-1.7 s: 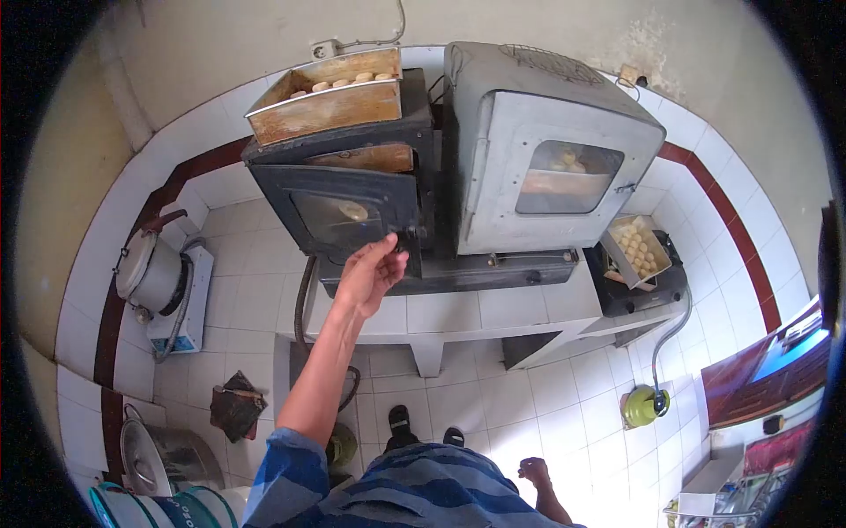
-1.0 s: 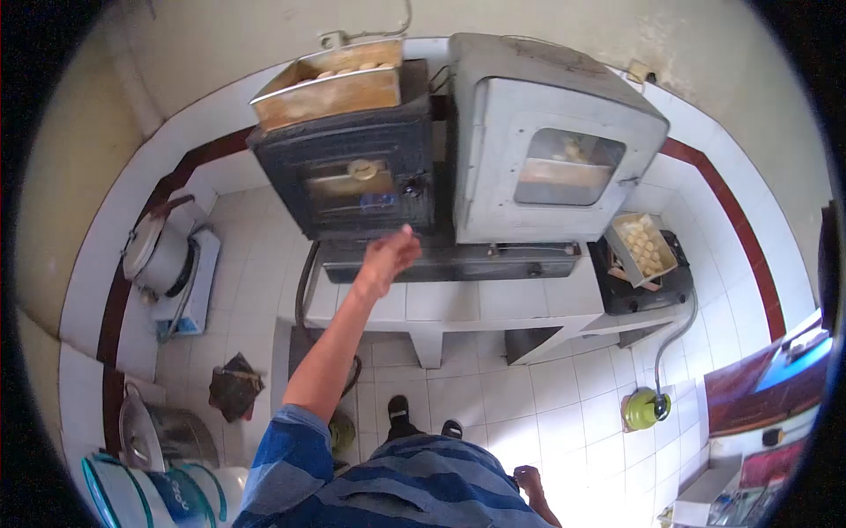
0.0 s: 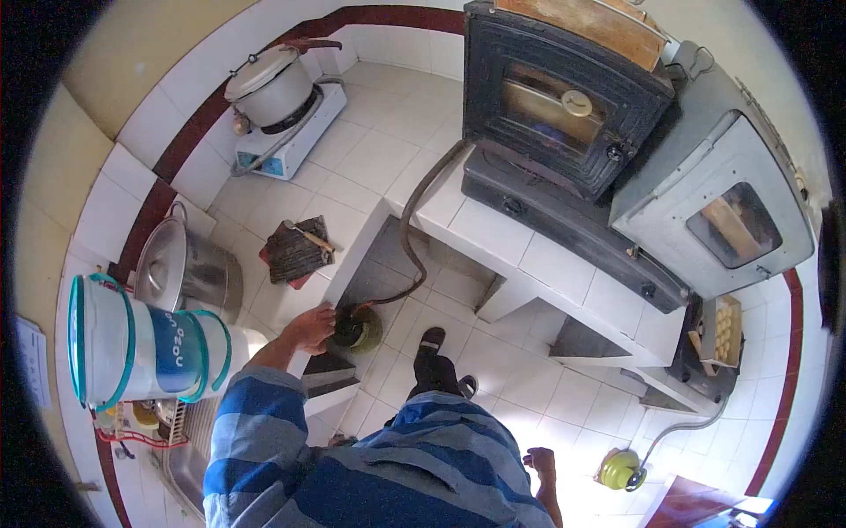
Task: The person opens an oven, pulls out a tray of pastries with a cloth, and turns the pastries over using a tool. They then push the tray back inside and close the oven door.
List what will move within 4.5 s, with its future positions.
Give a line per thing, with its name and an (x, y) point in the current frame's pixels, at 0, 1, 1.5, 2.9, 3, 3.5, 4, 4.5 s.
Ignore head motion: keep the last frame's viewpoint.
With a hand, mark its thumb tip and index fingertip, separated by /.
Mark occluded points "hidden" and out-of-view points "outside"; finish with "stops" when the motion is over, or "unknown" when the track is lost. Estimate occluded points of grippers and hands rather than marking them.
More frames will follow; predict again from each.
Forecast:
right hand: (530, 450)/(526, 451) (521, 453)/(520, 453) (512, 448)/(512, 446) (504, 445)/(504, 445) stops

